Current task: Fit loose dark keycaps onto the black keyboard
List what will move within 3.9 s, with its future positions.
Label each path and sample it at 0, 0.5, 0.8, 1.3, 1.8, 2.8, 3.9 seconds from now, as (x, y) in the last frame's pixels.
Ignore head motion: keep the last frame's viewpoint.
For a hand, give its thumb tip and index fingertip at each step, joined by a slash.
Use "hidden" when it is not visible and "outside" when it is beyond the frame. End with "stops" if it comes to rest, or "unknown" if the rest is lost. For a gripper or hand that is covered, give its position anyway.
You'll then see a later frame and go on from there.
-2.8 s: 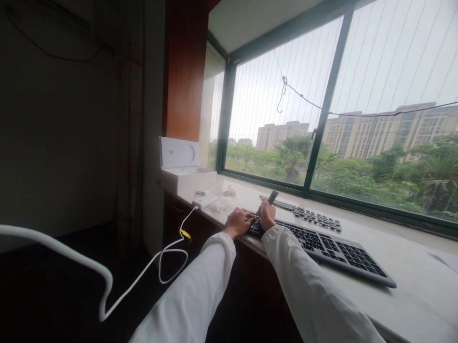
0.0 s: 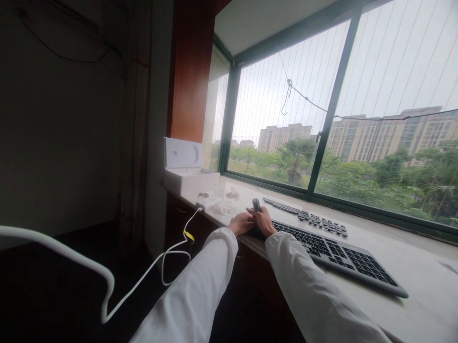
dark handheld prying tool: (257, 208) (252, 215) (252, 215) (265, 206) (268, 204) (381, 239) (356, 236)
right hand: (247, 209)/(254, 217) (244, 215)/(253, 224) (244, 217)/(254, 225) (257, 201)/(259, 213) (261, 199)/(260, 205) (380, 241)/(379, 242) (367, 242)/(365, 245)

